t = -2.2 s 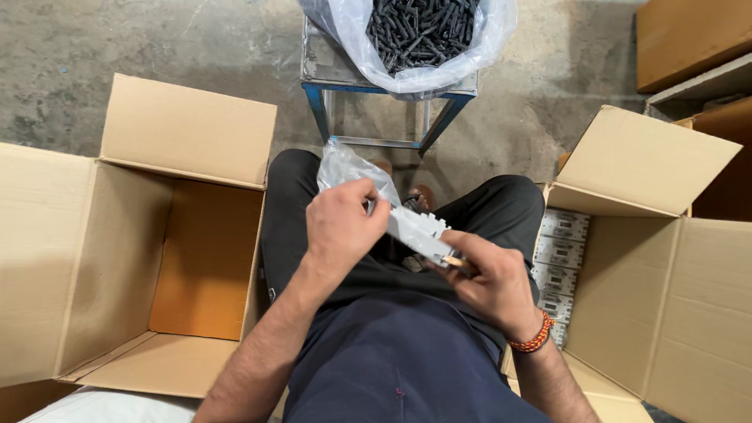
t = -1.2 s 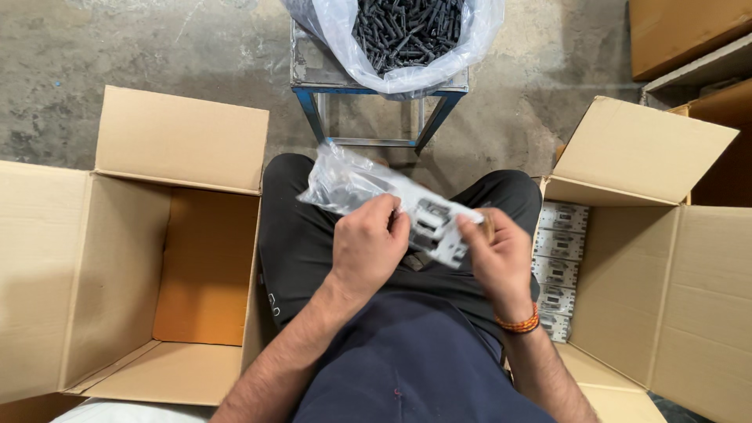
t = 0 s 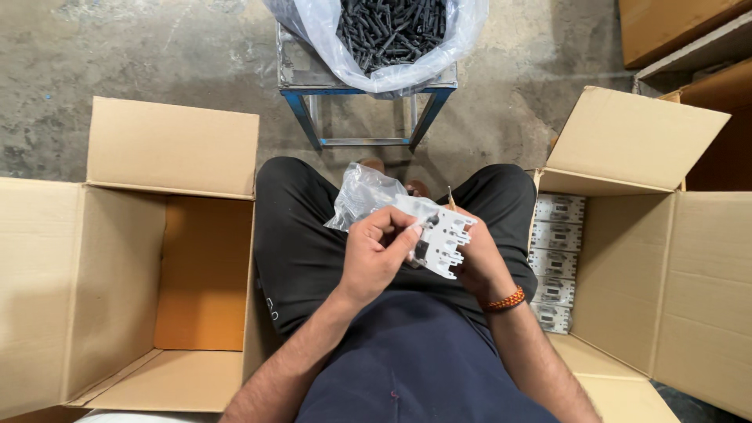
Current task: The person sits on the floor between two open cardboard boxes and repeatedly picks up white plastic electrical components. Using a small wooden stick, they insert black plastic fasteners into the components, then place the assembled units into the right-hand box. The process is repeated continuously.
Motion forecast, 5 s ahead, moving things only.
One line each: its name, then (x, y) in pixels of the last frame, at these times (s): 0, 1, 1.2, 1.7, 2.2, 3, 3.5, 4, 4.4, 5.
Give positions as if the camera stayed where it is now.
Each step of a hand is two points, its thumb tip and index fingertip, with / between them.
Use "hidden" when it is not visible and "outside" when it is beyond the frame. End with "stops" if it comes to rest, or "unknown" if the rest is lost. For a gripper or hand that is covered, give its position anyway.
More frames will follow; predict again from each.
white electrical component in clear bag: (432, 234) (411, 224) (413, 220) (383, 265) (363, 270) (545, 287) (496, 307) (490, 298) hidden hidden
small wooden-handled tool: (452, 202) (461, 210) (464, 219) (396, 215) (391, 235) (579, 267) (535, 283) (504, 295) (503, 266) (502, 193)
left hand: (417, 229)/(417, 231) (411, 237)/(405, 239) (410, 241)/(402, 240) (395, 267)/(382, 237) (366, 247)/(359, 246) (376, 248)/(378, 248) (389, 267)/(388, 266) (395, 268)/(389, 267) (222, 228)/(220, 228) (210, 261)/(179, 268)
right hand: (441, 227)/(437, 220) (435, 257)/(433, 202) (437, 240)/(429, 217) (385, 233)/(378, 230) (372, 257)/(374, 239) (563, 268)/(563, 274) (497, 305)/(511, 308) (494, 312)/(505, 304) (526, 277)/(534, 292) (483, 187)/(498, 193)

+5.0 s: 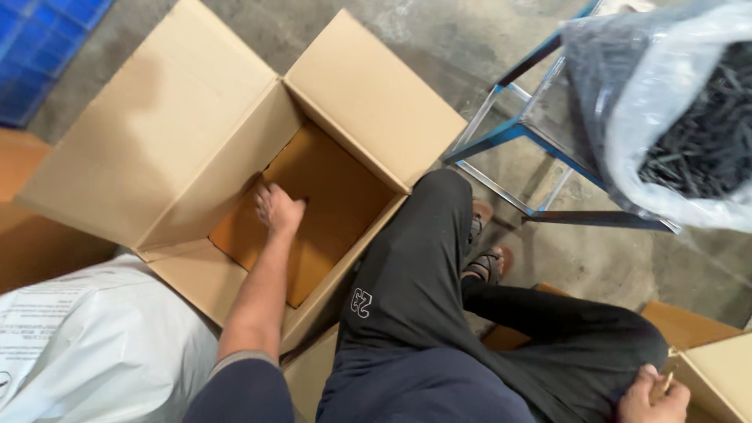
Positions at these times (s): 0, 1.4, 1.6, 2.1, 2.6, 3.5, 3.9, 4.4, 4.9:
small wooden-handled tool: (666, 383) (683, 400) (680, 393) (686, 392) outside outside outside (587, 421) (581, 408)
orange-brown cardboard divider sheet: (305, 211) (311, 209) (302, 202) (282, 228) outside outside outside outside outside
left hand: (304, 200)/(273, 186) (282, 171)/(283, 171) (280, 174)/(269, 174) (261, 194)/(240, 201) outside/(710, 353) outside/(573, 395) (570, 422)/(566, 395) (551, 422)/(545, 391) (542, 390)/(541, 365)
right hand: (649, 361)/(659, 377) (675, 375)/(655, 386) (664, 376)/(657, 387) (681, 376)/(654, 373) outside outside outside (568, 418)/outside (568, 398)/(581, 402)

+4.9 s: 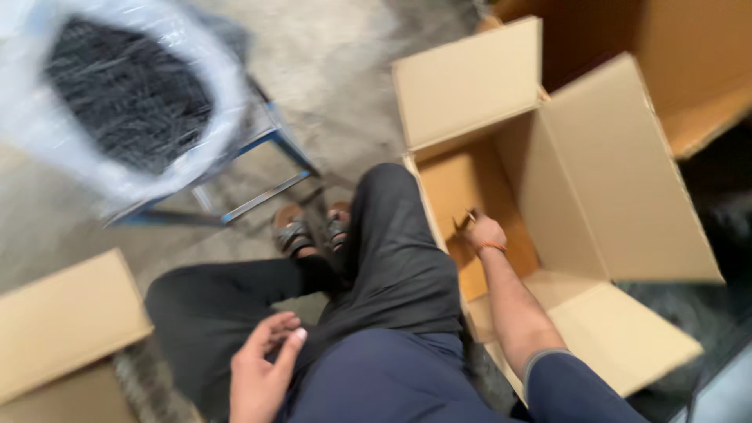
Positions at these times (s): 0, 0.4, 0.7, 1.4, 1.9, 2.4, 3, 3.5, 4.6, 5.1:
small wooden-handled tool: (471, 216) (453, 212) (439, 209) (389, 199) (254, 307) (286, 290) (285, 300) (283, 310) (299, 286) (270, 299)
orange-brown cardboard divider sheet: (474, 214) (389, 286) stops
white electrical component in clear bag: hidden hidden (221, 373) (223, 375) (111, 401) (219, 336) (167, 319) (197, 348) (239, 328) (201, 349)
left hand: (298, 330)/(289, 313) (140, 393)/(144, 388) (212, 375)/(208, 379) (225, 375)/(212, 377) outside/(77, 406) (145, 357)/(133, 348) (162, 366)/(163, 329) (172, 361)/(180, 345) (145, 345)/(168, 334) (119, 412)/(141, 335)

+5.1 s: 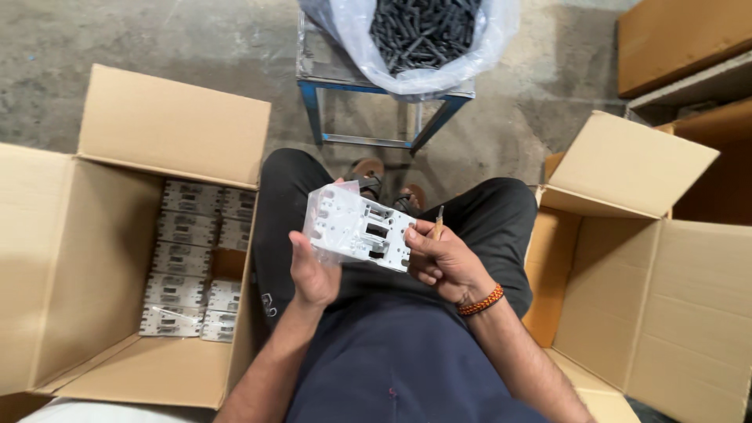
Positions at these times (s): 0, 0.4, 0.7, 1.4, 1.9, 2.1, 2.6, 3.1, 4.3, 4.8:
small wooden-handled tool: (437, 226) (406, 217) (465, 38) (494, 35) (425, 223) (416, 235) (398, 264) (386, 255) (411, 273) (436, 242)
white electrical component in clear bag: (363, 229) (311, 226) (290, 237) (301, 229) (335, 235) (337, 239) (343, 243) (322, 239) (369, 267) (355, 227)
small black plastic fastener: hidden hidden hidden (457, 36) (386, 235) (375, 243) (370, 250) hidden hidden hidden
left hand: (308, 236)/(331, 185) (293, 225)/(316, 190) (271, 229)/(298, 192) (288, 222)/(314, 198) (327, 230)/(349, 202) (332, 233)/(354, 203) (345, 241)/(354, 205) (310, 231)/(319, 194) (379, 279)/(376, 213) (340, 230)/(346, 178)
right hand: (409, 230)/(401, 236) (378, 223)/(378, 218) (435, 50)/(445, 39) (452, 49)/(451, 45) (401, 236)/(393, 229) (389, 245)/(387, 234) (386, 264)/(378, 249) (400, 270)/(391, 245) (409, 258)/(411, 275) (417, 254)/(410, 252)

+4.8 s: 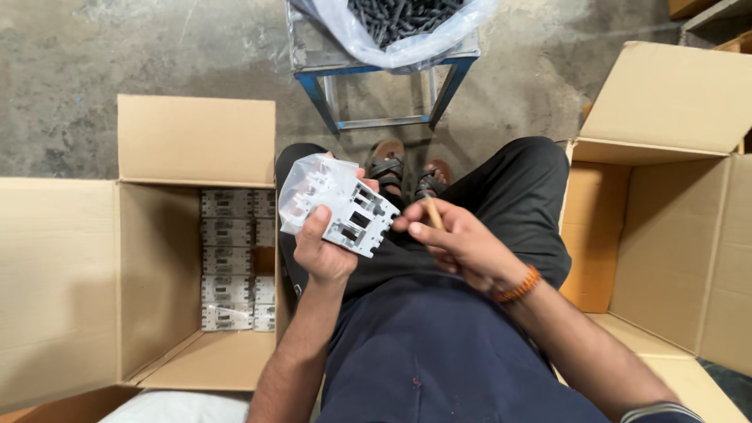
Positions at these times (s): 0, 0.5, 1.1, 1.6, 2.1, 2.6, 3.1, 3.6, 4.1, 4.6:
small wooden-handled tool: (432, 213) (447, 222) (434, 247) (450, 228) (475, 208) (491, 183) (458, 202) (414, 232) (554, 208) hidden
white electrical component in clear bag: (344, 209) (387, 194) (392, 200) (387, 212) (390, 214) (407, 216) (426, 229) (397, 257) (525, 200) (543, 178)
left hand: (327, 213)/(330, 162) (368, 191)/(329, 166) (354, 185)/(348, 171) (386, 202)/(382, 188) (394, 204)/(394, 195) (377, 208)/(381, 209) (428, 233)/(423, 219) (383, 248)/(374, 242) (375, 243)/(378, 235) (323, 246)/(324, 244)
right hand: (413, 228)/(408, 227) (407, 234)/(416, 208) (401, 245)/(420, 218) (422, 227)/(428, 213) (449, 207)/(452, 192) (451, 193)/(454, 180) (430, 211)/(421, 207) (393, 242)/(387, 231) (533, 205)/(535, 215) (568, 186)/(564, 192)

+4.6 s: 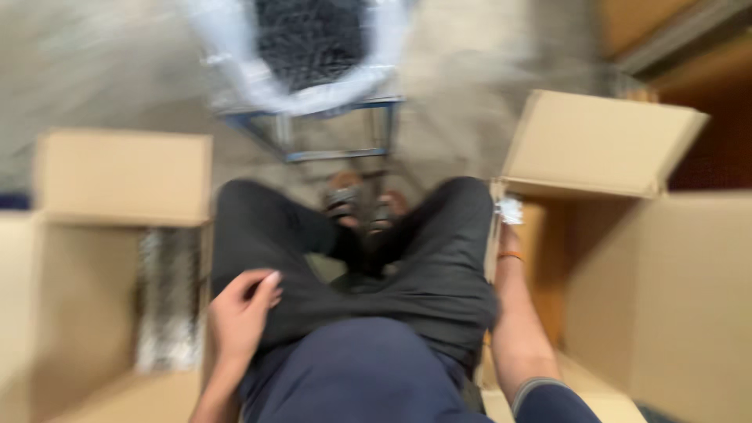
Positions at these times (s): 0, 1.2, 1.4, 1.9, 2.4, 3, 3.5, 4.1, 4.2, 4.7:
small wooden-handled tool: hidden hidden hidden (292, 229) (354, 228) (355, 218) (359, 240) (388, 224) (388, 222) (369, 232)
white electrical component in clear bag: (509, 211) hidden hidden hidden (468, 237) stops
white electrical component in clear bag: hidden (225, 314) (180, 309) (196, 245) (245, 265) (269, 264) (257, 263) (265, 267) (262, 266) (277, 265)
left hand: (272, 278)/(274, 276) (236, 304)/(235, 302) (199, 304)/(192, 304) (220, 260)/(220, 231) (215, 261)/(250, 239) (265, 262)/(264, 248) (252, 256)/(250, 246) (262, 254)/(261, 246) (260, 253)/(259, 246) (239, 237)/(265, 241)
right hand: (539, 220)/(535, 225) (522, 165)/(521, 169) (489, 169)/(484, 179) (278, 250)/(272, 227) (329, 242)/(331, 237) (331, 238)/(337, 232) (334, 264)/(336, 251) (352, 237)/(347, 234) (356, 234)/(345, 226) (338, 254)/(342, 250)

